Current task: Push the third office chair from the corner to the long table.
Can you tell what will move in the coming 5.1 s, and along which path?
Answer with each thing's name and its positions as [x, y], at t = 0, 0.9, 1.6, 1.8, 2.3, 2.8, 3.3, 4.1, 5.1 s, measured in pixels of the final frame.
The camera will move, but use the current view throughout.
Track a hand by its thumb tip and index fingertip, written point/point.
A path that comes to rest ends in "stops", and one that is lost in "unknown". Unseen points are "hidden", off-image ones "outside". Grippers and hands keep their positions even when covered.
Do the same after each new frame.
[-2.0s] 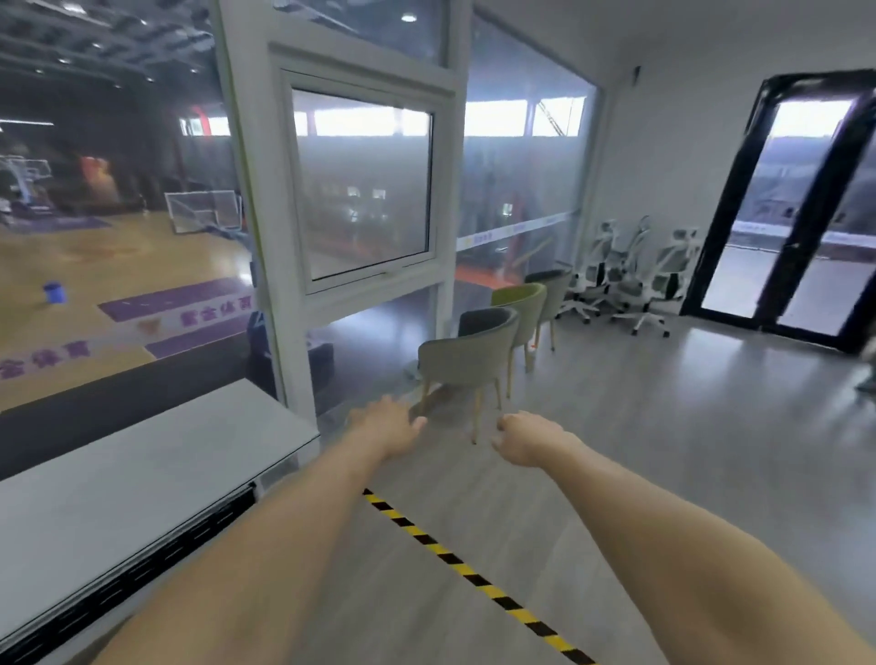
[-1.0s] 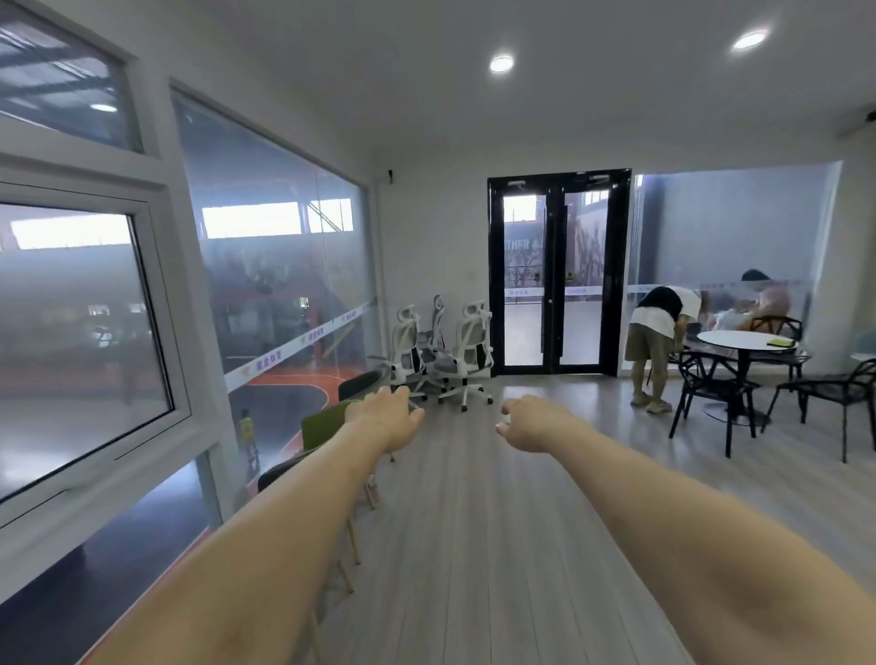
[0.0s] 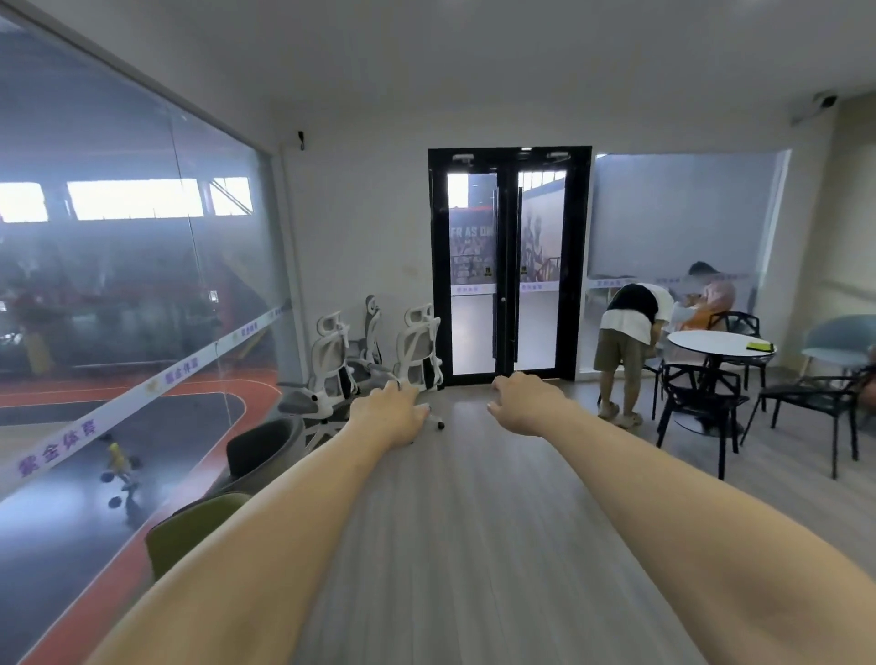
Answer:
white mesh office chair: [415, 365] [415, 365] [415, 365] [415, 365] [415, 365] [415, 365] [414, 369] [414, 375] [445, 400]
left hand: [424, 404]/[412, 393] [439, 321]/[432, 321] [442, 303]/[438, 306] [441, 300]/[437, 303] [432, 303]/[428, 305] [424, 310]/[421, 312] [425, 323]/[419, 320] [433, 327]/[423, 323] [479, 337]/[471, 337]
right hand: [491, 400]/[497, 386] [479, 321]/[481, 318] [470, 302]/[472, 302] [467, 300]/[467, 300] [451, 301]/[451, 302] [439, 306]/[439, 308] [435, 317]/[430, 314] [438, 321]/[432, 317] [469, 332]/[459, 331]

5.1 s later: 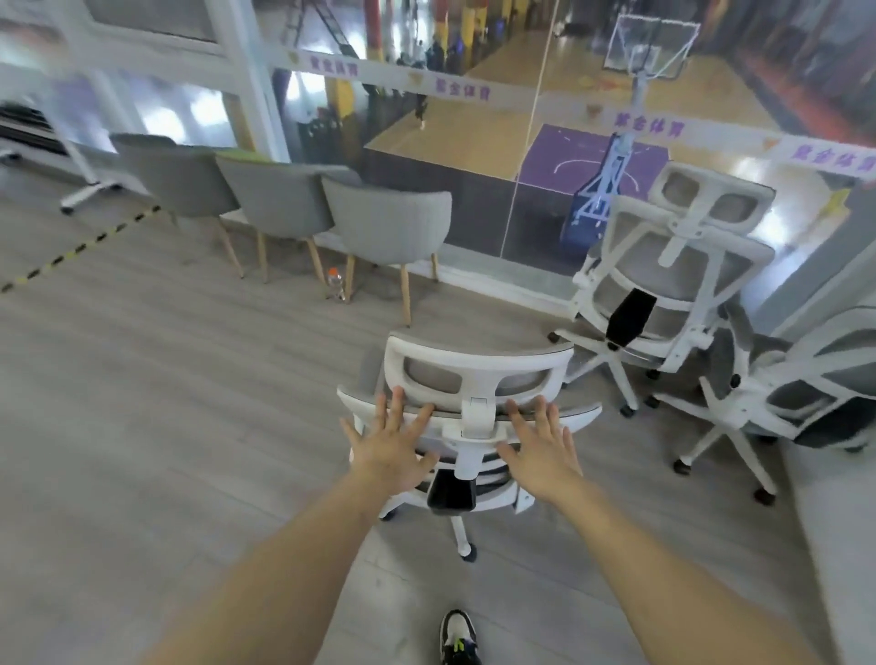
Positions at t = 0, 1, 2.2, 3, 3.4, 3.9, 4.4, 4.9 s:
white mesh office chair: [458, 441] [247, 406] [19, 292] outside outside outside outside outside
left hand: [437, 449]/[427, 401] [166, 380]/[92, 393] outside outside outside outside outside outside
right hand: [502, 438]/[513, 399] [258, 323]/[287, 300] [5, 217]/[41, 197] outside outside outside outside outside

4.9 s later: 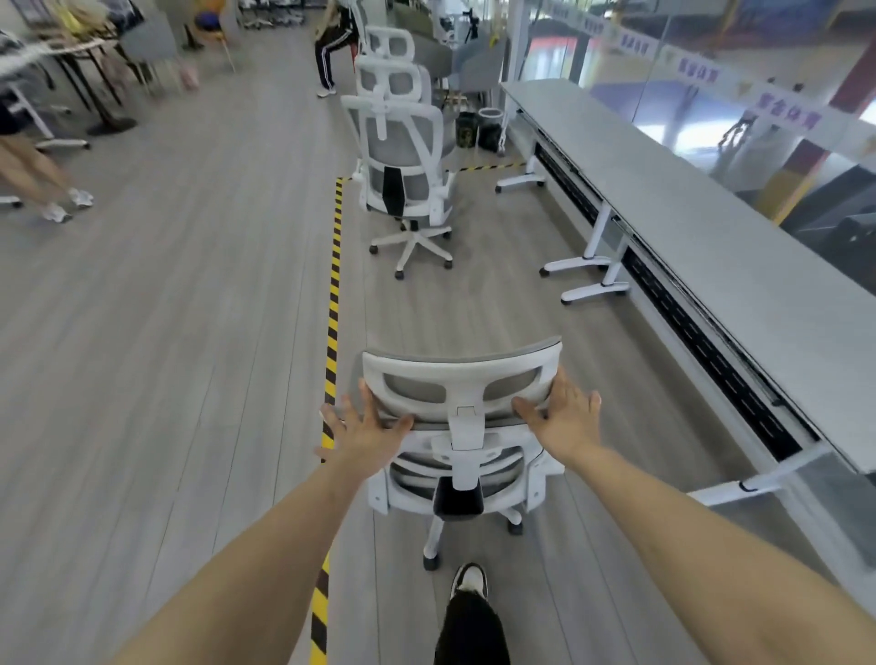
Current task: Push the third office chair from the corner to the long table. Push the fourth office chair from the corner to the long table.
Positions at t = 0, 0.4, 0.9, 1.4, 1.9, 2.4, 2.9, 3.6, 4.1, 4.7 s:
white mesh office chair: [461, 443] [451, 300] [413, 214] [380, 167] [373, 150] [369, 143] [368, 155] hidden hidden hidden
left hand: [414, 409]/[361, 381] [412, 293]/[367, 281] [388, 214]/[356, 207] [359, 169]/[355, 163] [362, 162]/[355, 148] [368, 159]/[363, 141] [456, 153]/[459, 147] outside unknown
right hand: [515, 395]/[549, 376] [488, 279]/[511, 273] [449, 208]/[474, 201] [430, 191]/[443, 180] [414, 189]/[423, 166] [419, 182]/[427, 173] [497, 186]/[508, 189] outside unknown

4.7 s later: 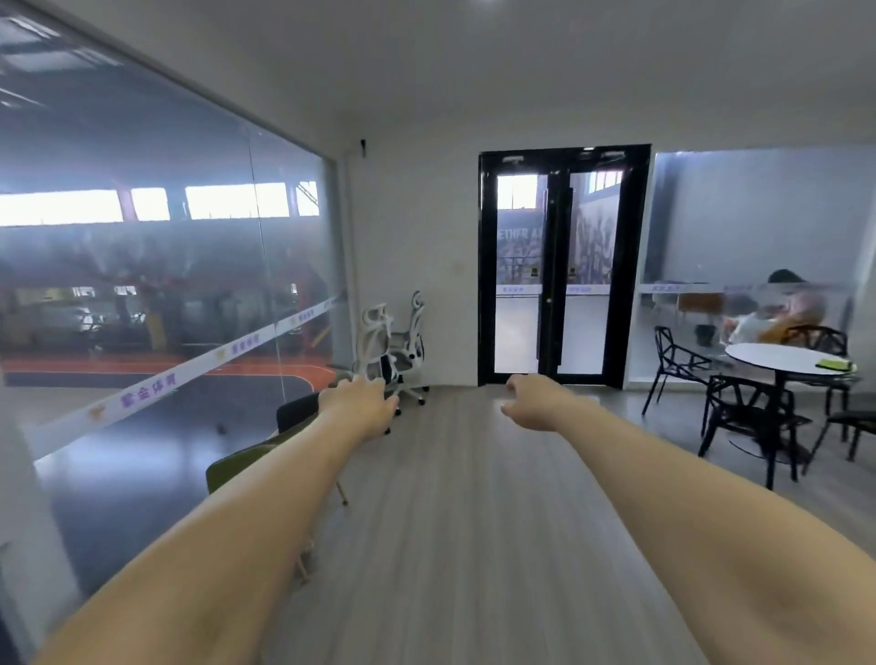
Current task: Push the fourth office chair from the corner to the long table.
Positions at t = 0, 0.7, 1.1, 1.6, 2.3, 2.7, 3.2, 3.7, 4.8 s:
white mesh office chair: [374, 350] [374, 350] [374, 350] [374, 350] [374, 350] [374, 350] [379, 347] [374, 360] [389, 365]
left hand: [393, 396]/[379, 392] [422, 313]/[414, 315] [432, 284]/[427, 287] [450, 281]/[445, 283] [418, 285]/[415, 287] [402, 291]/[398, 293] [388, 302]/[385, 304] [384, 318]/[377, 318] [412, 323]/[403, 320]
right hand: [505, 403]/[511, 388] [477, 314]/[480, 308] [471, 293]/[473, 290] [475, 285]/[476, 282] [436, 288]/[435, 289] [416, 291]/[415, 292] [400, 301]/[397, 302] [393, 314]/[388, 313] [411, 319]/[403, 317]

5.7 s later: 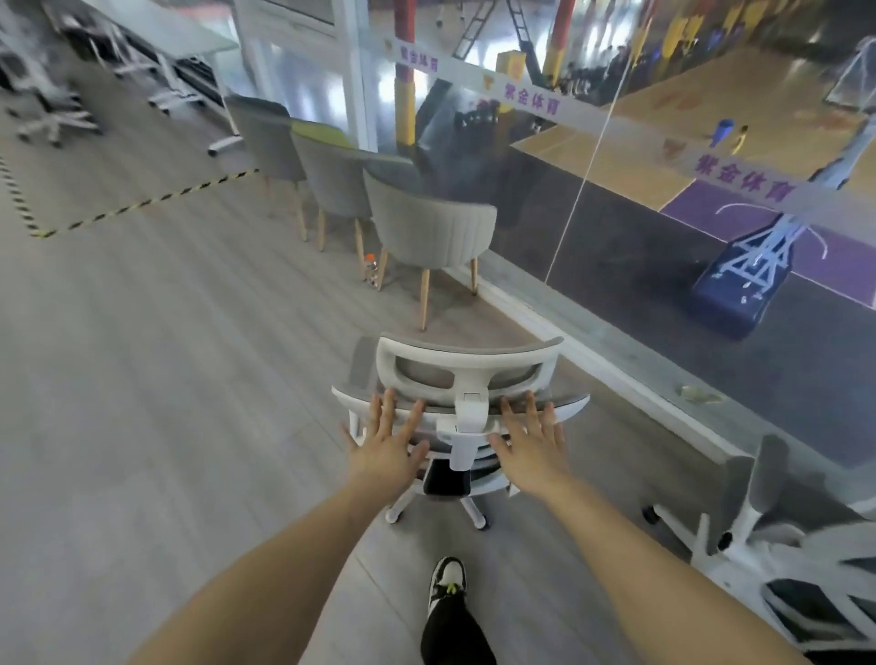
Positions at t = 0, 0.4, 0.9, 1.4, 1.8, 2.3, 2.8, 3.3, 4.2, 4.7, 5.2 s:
white mesh office chair: [458, 425] [381, 435] [286, 419] [208, 391] [164, 343] [124, 280] [84, 231] [55, 189] [33, 134] [32, 111] [34, 92]
left hand: [425, 436]/[417, 397] [333, 453]/[303, 421] [194, 403]/[141, 398] [98, 339]/[40, 344] [32, 269]/outside [6, 192]/outside outside outside outside outside outside
right hand: [491, 429]/[503, 398] [400, 427]/[408, 396] [306, 357]/[340, 321] [192, 303]/[231, 271] [124, 247]/[164, 222] [81, 179]/[117, 164] [39, 129]/[73, 120] [5, 93]/[35, 87] outside/[13, 42] outside/[11, 25] outside/[15, 12]

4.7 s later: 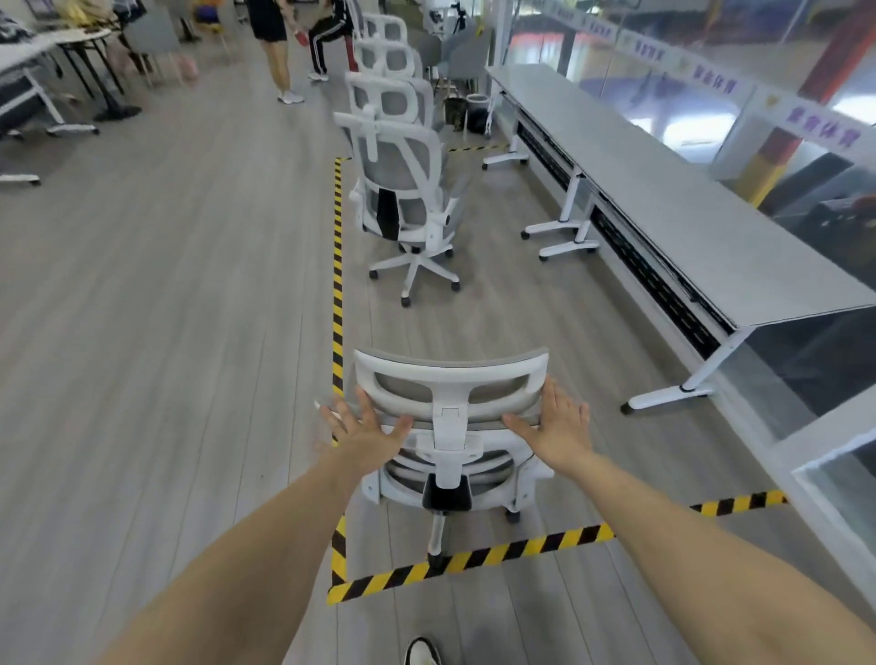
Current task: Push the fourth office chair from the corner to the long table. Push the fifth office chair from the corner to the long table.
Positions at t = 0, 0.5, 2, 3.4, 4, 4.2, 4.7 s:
white mesh office chair: [449, 441] [453, 304] [444, 206] hidden hidden hidden hidden
left hand: [413, 421]/[363, 396] [426, 275]/[386, 266] [424, 203]/[410, 194] unknown
right hand: [506, 410]/[546, 375] [495, 278]/[527, 262] [479, 209]/[492, 205] unknown

